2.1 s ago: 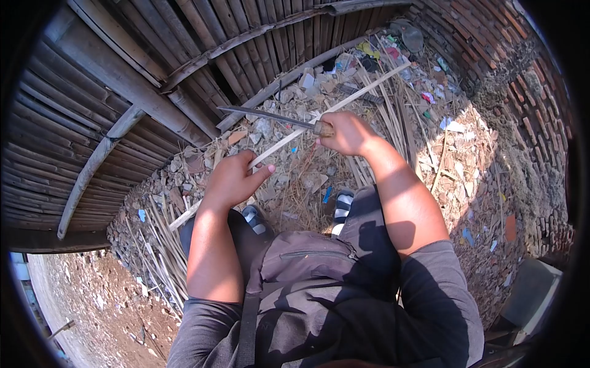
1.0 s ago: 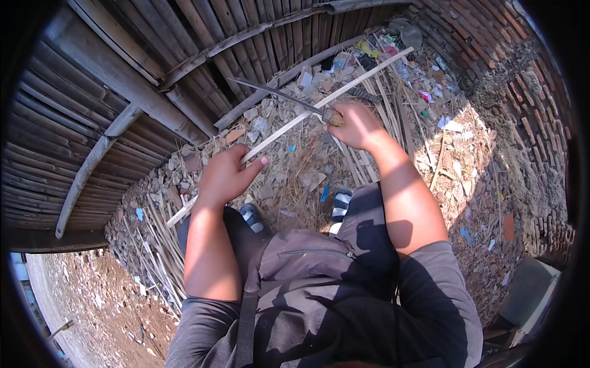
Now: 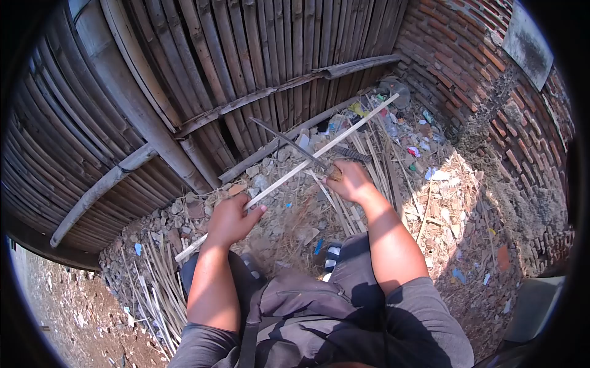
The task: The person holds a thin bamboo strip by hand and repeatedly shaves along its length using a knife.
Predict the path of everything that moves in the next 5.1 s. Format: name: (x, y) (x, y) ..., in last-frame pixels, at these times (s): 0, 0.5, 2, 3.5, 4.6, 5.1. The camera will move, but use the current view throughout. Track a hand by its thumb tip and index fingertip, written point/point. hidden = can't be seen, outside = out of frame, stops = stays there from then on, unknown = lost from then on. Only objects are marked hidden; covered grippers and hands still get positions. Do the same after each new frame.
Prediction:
long knife with wooden handle: (296, 146) (306, 133) (267, 179) (275, 162) (287, 155) (285, 161)
right hand: (324, 181)/(332, 171) (327, 172)/(334, 160) (309, 198)/(315, 184) (313, 190)/(321, 180) (320, 187)/(328, 174) (318, 189)/(326, 177)

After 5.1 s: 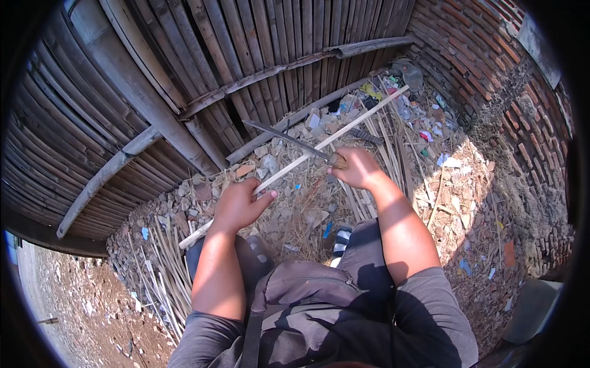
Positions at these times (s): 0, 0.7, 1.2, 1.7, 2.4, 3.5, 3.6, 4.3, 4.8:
thin pale bamboo strip: (301, 160) (300, 172) (299, 175) (297, 178) (297, 182) (304, 163) (304, 164) (302, 156) (303, 162)
long knife with wooden handle: (295, 141) (286, 153) (287, 157) (285, 162) (280, 171) (286, 149) (282, 155) (296, 133) (277, 158)
left hand: (276, 195)/(258, 194) (279, 200)/(262, 195) (283, 202)/(263, 197) (284, 204)/(263, 200) (286, 207)/(266, 200) (283, 194)/(263, 194) stops
right hand: (329, 171)/(338, 159) (323, 179)/(326, 164) (324, 181)/(327, 167) (321, 184)/(325, 171) (318, 190)/(322, 177) (326, 175)/(333, 159) (324, 177)/(333, 164) (329, 166)/(334, 152) (319, 180)/(321, 165)

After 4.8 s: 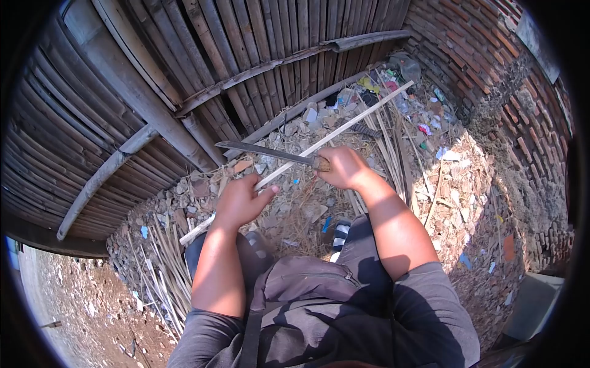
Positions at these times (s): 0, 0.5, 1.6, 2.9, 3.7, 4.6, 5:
thin pale bamboo strip: (301, 156) (297, 154) (294, 175) (292, 184) (291, 187) stops
long knife with wooden handle: (274, 153) (296, 129) (281, 161) (274, 175) (274, 179) (275, 182) (276, 185)
left hand: (278, 189)/(259, 189) (277, 189)/(257, 189) (280, 199)/(260, 195) (284, 205)/(265, 194) (287, 209)/(267, 198) (289, 211)/(267, 206) (290, 212)/(269, 207)
right hand: (317, 174)/(319, 159) (330, 162)/(337, 148) (318, 181)/(322, 169) (312, 190)/(315, 178) (312, 193)/(316, 181) stops

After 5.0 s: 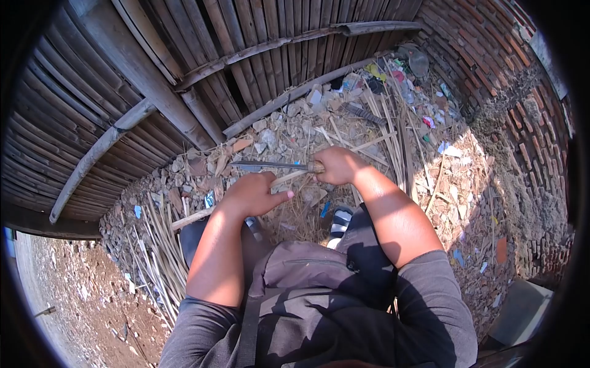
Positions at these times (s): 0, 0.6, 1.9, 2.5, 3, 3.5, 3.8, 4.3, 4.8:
thin pale bamboo strip: (296, 174) (296, 175) (303, 132) (304, 126) (302, 123) (306, 125) (303, 128) (305, 141) (302, 148)
long knife with wooden handle: (278, 166) (277, 165) (311, 99) (311, 97) (319, 89) (284, 120) (315, 95) (285, 131) (284, 138)
left hand: (294, 195)/(270, 188) (294, 197)/(270, 187) (276, 168)/(257, 166) (280, 166)/(259, 167) (275, 164)/(255, 167) (278, 167)/(257, 167) (279, 167)/(257, 168) (281, 173)/(261, 170) (282, 178)/(261, 172)
right hand: (317, 180)/(319, 166) (314, 180)/(316, 166) (337, 140)/(345, 129) (340, 139)/(348, 128) (343, 134)/(351, 120) (327, 150)/(335, 138) (342, 137)/(349, 126) (325, 158)/(329, 143) (322, 162)/(326, 148)

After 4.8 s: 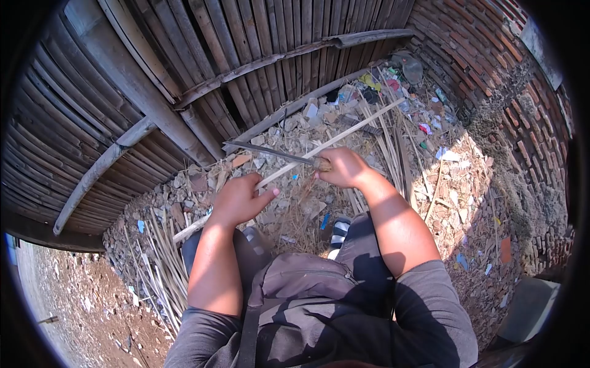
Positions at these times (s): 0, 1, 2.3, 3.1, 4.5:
thin pale bamboo strip: (296, 163) (292, 171) (291, 174) (290, 178) (299, 151)
long knife with wooden handle: (279, 154) (277, 159) (277, 163) (277, 167) (273, 146)

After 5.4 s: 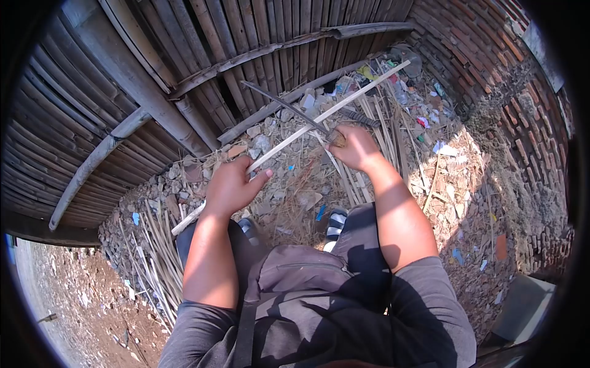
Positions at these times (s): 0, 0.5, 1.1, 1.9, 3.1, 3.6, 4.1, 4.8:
thin pale bamboo strip: (293, 137) (293, 133) (293, 139) (288, 151) (298, 139) stops
long knife with wooden handle: (294, 109) (285, 115) (276, 130) (275, 141) (276, 127) (294, 109) (275, 129) (284, 121)
right hand: (327, 147)/(333, 135) (323, 150)/(329, 133) (316, 159)/(321, 145) (315, 165)/(318, 151) (319, 156)/(324, 139) (328, 147)/(334, 133) (317, 157)/(322, 142) (323, 153)/(332, 142)

